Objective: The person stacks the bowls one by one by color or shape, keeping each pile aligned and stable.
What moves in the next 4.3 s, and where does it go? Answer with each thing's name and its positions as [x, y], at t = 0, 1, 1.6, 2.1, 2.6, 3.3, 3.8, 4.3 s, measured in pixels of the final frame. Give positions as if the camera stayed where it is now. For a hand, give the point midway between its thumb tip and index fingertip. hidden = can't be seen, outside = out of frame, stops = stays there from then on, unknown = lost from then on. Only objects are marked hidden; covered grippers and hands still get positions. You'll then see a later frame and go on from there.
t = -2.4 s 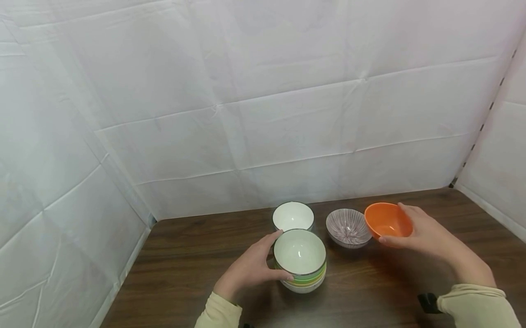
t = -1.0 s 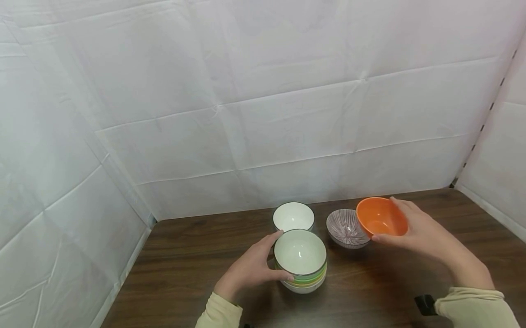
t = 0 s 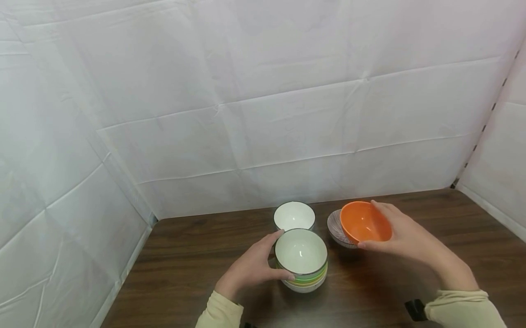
orange bowl: [366, 225] [353, 228] [346, 227] [339, 227] [332, 228] [317, 235] [307, 242] hidden
right hand: [364, 219] [350, 222] [342, 222] [335, 221] [329, 223] [314, 231] [306, 239] unknown

